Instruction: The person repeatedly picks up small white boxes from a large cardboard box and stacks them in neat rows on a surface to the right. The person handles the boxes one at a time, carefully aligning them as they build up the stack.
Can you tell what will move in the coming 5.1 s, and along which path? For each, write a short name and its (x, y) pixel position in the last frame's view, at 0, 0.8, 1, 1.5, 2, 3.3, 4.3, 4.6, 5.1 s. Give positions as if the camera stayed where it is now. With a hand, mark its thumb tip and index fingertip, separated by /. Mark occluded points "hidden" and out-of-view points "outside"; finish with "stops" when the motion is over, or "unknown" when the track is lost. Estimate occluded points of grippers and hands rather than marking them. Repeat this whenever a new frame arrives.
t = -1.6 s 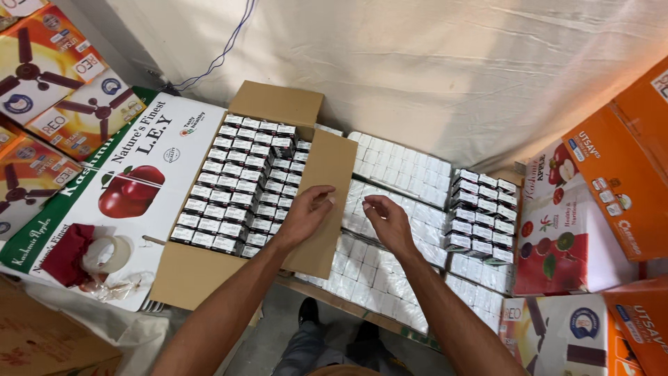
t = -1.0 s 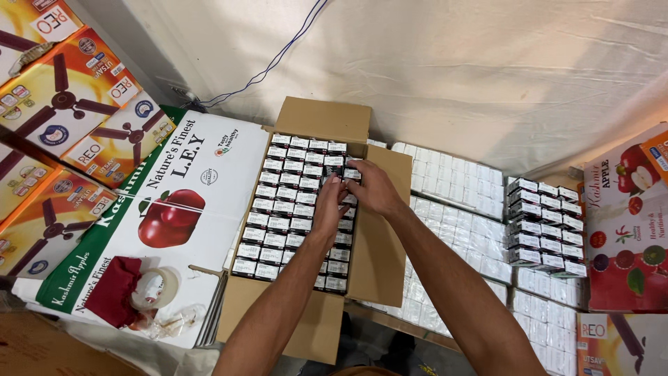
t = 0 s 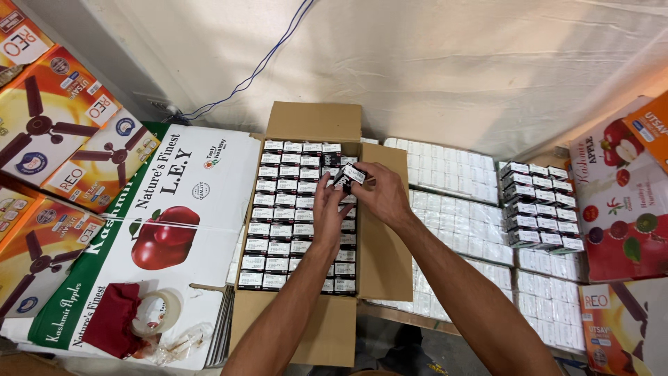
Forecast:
small black and white carton: (350, 176) (497, 250) (522, 262) (563, 270) (567, 262) stops
left hand: (339, 188)/(328, 174) (502, 258)/(487, 242) (530, 272)/(514, 261) (566, 280)/(552, 263) (559, 269)/(550, 256) (516, 256)/(522, 251) (329, 178)/(332, 175) (317, 157)/(326, 162) (315, 154)/(332, 162)
right hand: (352, 185)/(354, 165) (518, 261)/(526, 245) (544, 285)/(540, 281) (584, 282)/(572, 282) (582, 274)/(589, 272) (522, 260)/(518, 250) (348, 177)/(348, 159) (332, 163)/(328, 145) (336, 172)/(336, 159)

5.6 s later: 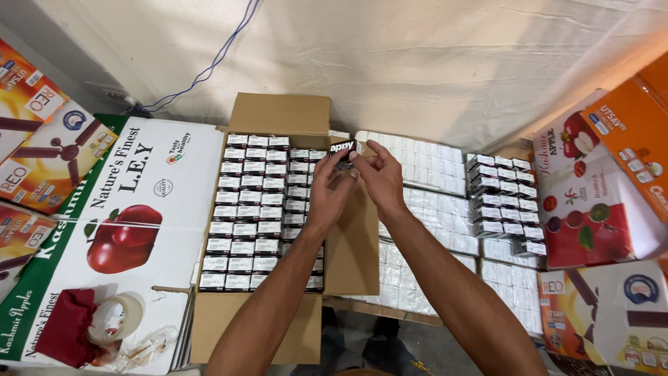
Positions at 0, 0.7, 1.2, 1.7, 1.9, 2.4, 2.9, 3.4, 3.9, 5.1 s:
small black and white carton: (342, 153) (481, 247) (512, 249) (519, 250) stops
small black and white carton: (259, 282) (259, 282) (259, 282) (259, 282) (259, 282) (259, 282) (259, 282) (259, 282) (259, 282) (272, 285)
left hand: (357, 172)/(348, 147) (489, 247)/(473, 238) (527, 248)/(512, 252) (525, 246)/(523, 264) (521, 244)/(517, 258) (517, 240)/(510, 244) (504, 241)/(502, 246) (473, 247)/(478, 246) (340, 248)/(347, 244) (280, 296)/(255, 294)
right hand: (352, 155)/(368, 144) (497, 252)/(499, 248) (515, 261)/(524, 264) (518, 266)/(518, 259) (516, 262)/(515, 253) (519, 262)/(520, 255) (520, 267)/(526, 260) (485, 259)/(484, 256) (374, 249)/(368, 237) (282, 286)/(295, 278)

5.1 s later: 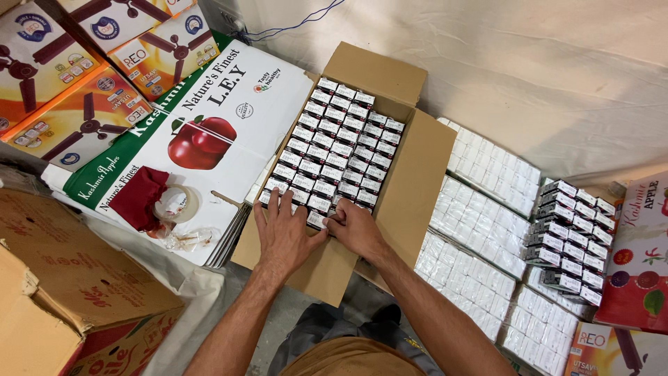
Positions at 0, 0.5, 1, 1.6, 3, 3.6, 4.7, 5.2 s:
small black and white carton: (317, 219) (323, 217) (399, 222) (514, 288) (549, 273) stops
left hand: (325, 228)/(303, 218) (331, 234)/(315, 207) (391, 206)/(401, 209) (515, 273)/(513, 268) (549, 259)/(537, 263) (529, 262)/(529, 248) (320, 213)/(325, 198) (313, 216)/(315, 198)
right hand: (327, 223)/(341, 220) (343, 223)/(356, 225) (429, 233)/(428, 222) (527, 307)/(539, 292) (541, 294)/(547, 281) (525, 271)/(528, 256) (342, 217)/(343, 203) (328, 219)/(336, 205)

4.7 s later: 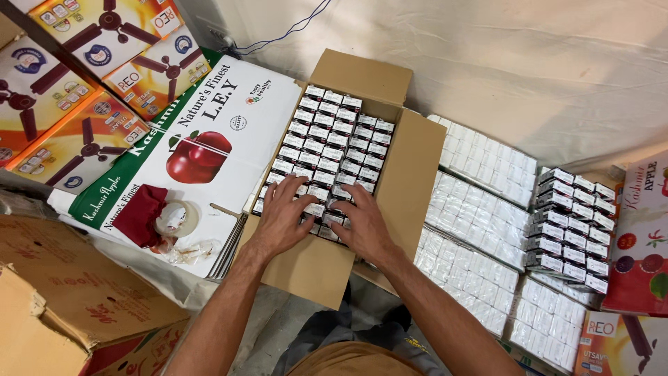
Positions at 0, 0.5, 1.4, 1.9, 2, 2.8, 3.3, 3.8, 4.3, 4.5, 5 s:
small black and white carton: (314, 210) (312, 213) (452, 231) (518, 294) (530, 302) (583, 305) (590, 298) stops
left hand: (311, 219)/(315, 203) (305, 222)/(305, 204) (451, 237)/(449, 213) (520, 300)/(519, 276) (533, 308)/(533, 285) (584, 313)/(575, 294) (576, 298)/(569, 291) (557, 299)/(564, 287) (470, 241)/(475, 225) (410, 219)/(415, 209) (316, 205)/(317, 206)
right hand: (332, 221)/(332, 207) (320, 224)/(326, 210) (465, 240)/(473, 220) (531, 307)/(533, 299) (544, 319)/(544, 314) (602, 324)/(582, 312) (606, 311)/(587, 302) (559, 296)/(563, 288) (476, 242)/(476, 222) (428, 225)/(426, 205) (334, 210)/(329, 198)

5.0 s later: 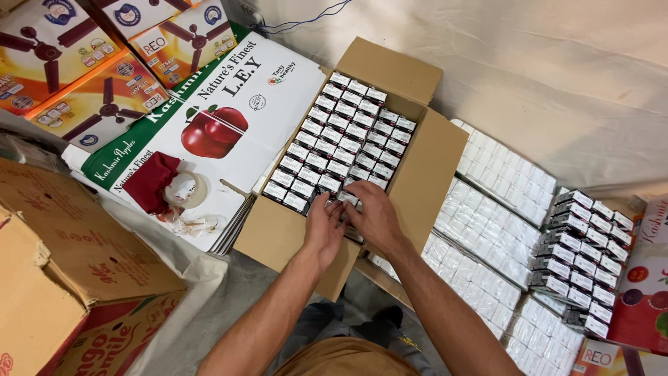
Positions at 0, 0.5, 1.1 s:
small black and white carton: (330, 184) (331, 187) (389, 196)
left hand: (329, 194)/(330, 195) (313, 190)/(327, 196) (384, 202)/(378, 185)
right hand: (347, 202)/(343, 188) (336, 202)/(341, 184) (397, 205)/(407, 185)

